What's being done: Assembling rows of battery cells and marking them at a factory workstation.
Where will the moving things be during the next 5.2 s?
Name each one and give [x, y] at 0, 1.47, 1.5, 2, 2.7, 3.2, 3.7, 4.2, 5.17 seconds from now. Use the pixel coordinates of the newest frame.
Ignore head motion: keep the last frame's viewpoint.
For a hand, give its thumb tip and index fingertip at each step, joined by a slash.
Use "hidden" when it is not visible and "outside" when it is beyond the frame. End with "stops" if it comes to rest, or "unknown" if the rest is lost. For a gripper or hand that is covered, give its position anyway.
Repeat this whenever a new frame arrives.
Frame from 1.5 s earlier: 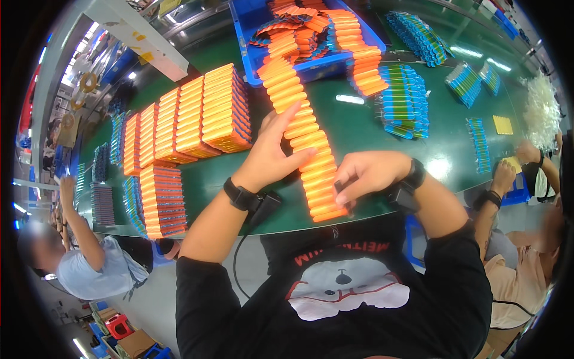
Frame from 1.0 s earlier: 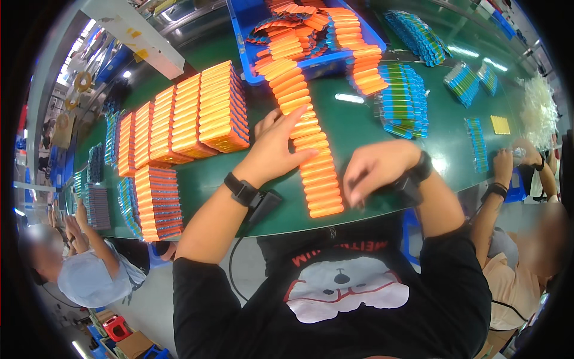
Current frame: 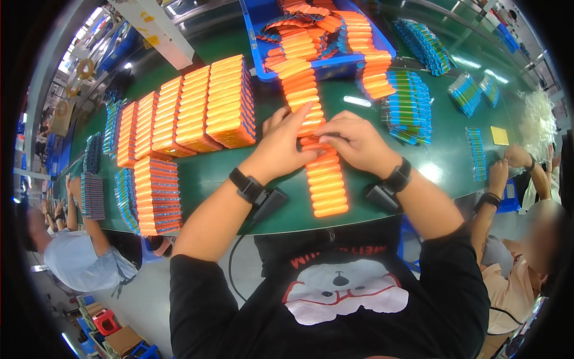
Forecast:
long orange strip of cells: [312, 133] [317, 139] [316, 140] [315, 133] [307, 101] [302, 99] [312, 112] [329, 116] [317, 132]
small black cutter: [331, 136] [346, 202] [345, 203] [337, 132] [346, 95] [367, 22] [385, 120] [374, 176] [356, 207]
shorter orange strip of cells: [302, 45] [302, 45] [302, 45] [302, 45] [321, 68] [313, 29] [275, 40] stops
left hand: [319, 155]/[310, 104] [317, 156]/[312, 111] [317, 156]/[313, 111] [317, 153]/[312, 108] [322, 152]/[321, 106] [313, 148]/[321, 124] [321, 200]/[340, 152] [340, 223]/[358, 151] [317, 153]/[315, 95]
right hand: [327, 140]/[320, 132] [344, 212]/[344, 216] [343, 212]/[343, 215] [330, 137]/[321, 130] [360, 82]/[349, 85] outside/[358, 3] [389, 106]/[378, 122] [365, 184]/[358, 186] [346, 214]/[346, 220]

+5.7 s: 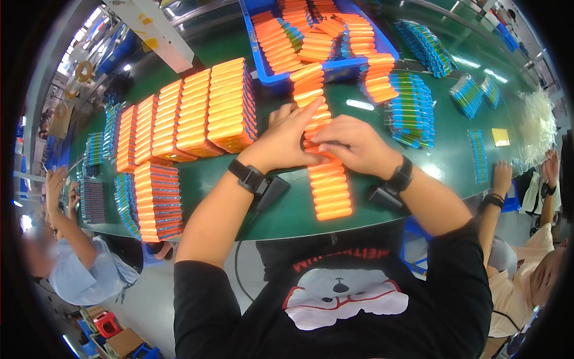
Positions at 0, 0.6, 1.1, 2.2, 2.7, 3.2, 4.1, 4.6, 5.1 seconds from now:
long orange strip of cells: [317, 128] [309, 100] [316, 99] [318, 129] [317, 137] [318, 139] [319, 135] [318, 133] [322, 99]
small black cutter: [332, 144] [348, 131] [348, 142] [350, 126] [365, 175] [370, 202] [350, 125] [338, 130] [352, 141]
left hand: [321, 161]/[317, 100] [320, 162]/[320, 98] [329, 184]/[335, 117] [322, 163]/[319, 111] [322, 159]/[316, 107] [322, 159]/[318, 108] [324, 159]/[318, 107] [322, 159]/[316, 106] [336, 191]/[341, 124]
right hand: [323, 149]/[316, 140] [342, 138]/[338, 132] [347, 138]/[336, 141] [343, 138]/[335, 139] [360, 184]/[357, 191] [372, 215]/[366, 220] [341, 130]/[333, 124] [331, 136]/[323, 132] [348, 141]/[338, 143]

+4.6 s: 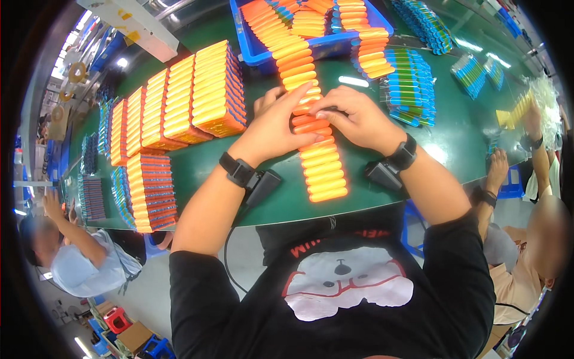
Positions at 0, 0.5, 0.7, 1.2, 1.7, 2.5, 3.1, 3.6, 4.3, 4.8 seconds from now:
long orange strip of cells: [310, 113] [311, 76] [302, 98] [309, 113] [307, 115] [308, 115] [292, 73] [308, 111] stops
small black cutter: [331, 109] [346, 120] [349, 149] [344, 185] [344, 155] [323, 112] [344, 95] [348, 170] [350, 168] [330, 114]
left hand: [316, 140]/[308, 85] [330, 173]/[333, 102] [321, 152]/[308, 87] [316, 137]/[308, 81] [317, 136]/[306, 79] [317, 136]/[308, 79] [317, 128]/[299, 69] [315, 133]/[304, 78] [315, 141]/[307, 87] [318, 142]/[306, 82]
right hand: [324, 115]/[316, 111] [340, 120]/[330, 122] [345, 159]/[340, 166] [338, 194]/[345, 200] [341, 160]/[339, 165] [320, 118]/[312, 113] [344, 92]/[336, 94] [343, 176]/[340, 186] [344, 178]/[343, 187] [324, 119]/[317, 114]

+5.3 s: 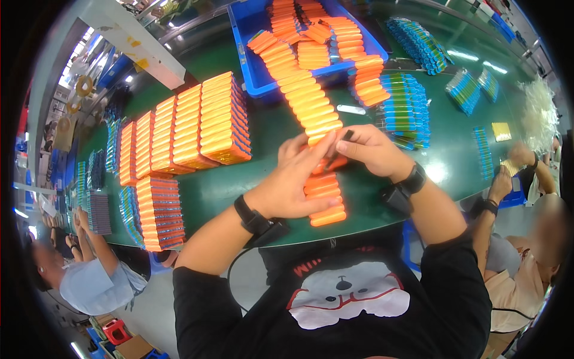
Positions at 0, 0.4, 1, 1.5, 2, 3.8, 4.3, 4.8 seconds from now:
long orange strip of cells: [310, 108] [306, 140] [308, 139] [306, 136] [300, 136] [278, 98] [287, 105] [297, 99]
small black cutter: [341, 144] [343, 197] [344, 202] [323, 143] [317, 134] hidden hidden hidden
left hand: [328, 198]/[330, 134] [314, 162]/[304, 108] [316, 169]/[312, 118] [316, 167]/[311, 118] [295, 162]/[301, 115] [279, 138]/[281, 108] [297, 148]/[294, 114] [318, 153]/[318, 115]
right hand: [338, 142]/[331, 151] [339, 201]/[340, 212] [340, 212]/[347, 220] [318, 147]/[310, 143] [313, 144]/[312, 140] unknown

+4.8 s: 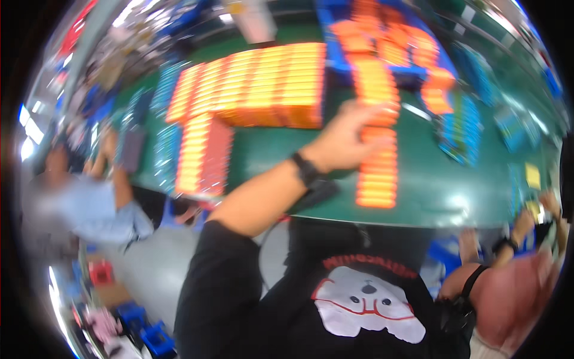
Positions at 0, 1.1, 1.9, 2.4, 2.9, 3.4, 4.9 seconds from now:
long orange strip of cells: [375, 88] [399, 112] [409, 134] [407, 131] [393, 137] [375, 141] [373, 139]
left hand: [382, 142]/[390, 107] [401, 208]/[420, 146] [401, 120]/[391, 88] [406, 116]/[395, 86] [390, 121]/[389, 105] [368, 138]/[369, 98] [377, 150]/[378, 105]
right hand: [519, 318]/[520, 315] [421, 162]/[414, 172] [433, 171]/[416, 182] [424, 153]/[404, 168] [413, 186]/[403, 196] [380, 211]/[376, 223] [390, 210]/[389, 222]

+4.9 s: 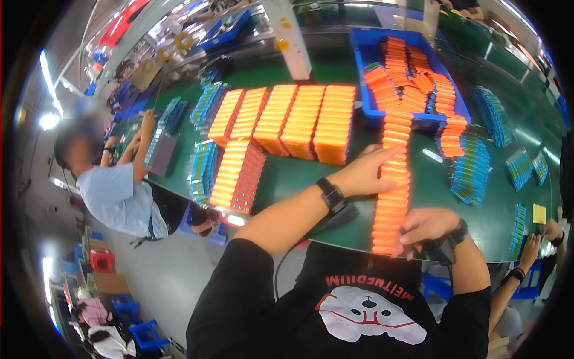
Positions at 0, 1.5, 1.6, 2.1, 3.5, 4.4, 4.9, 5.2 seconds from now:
small black cutter: [405, 241] [399, 230] [405, 240] [415, 176] [410, 171] [407, 166] [402, 170] [407, 173]
right hand: [401, 242]/[399, 253] [394, 236]/[396, 250] [400, 248]/[406, 258] [408, 178]/[403, 170] [403, 175]/[400, 172] [400, 171]/[396, 168] stops

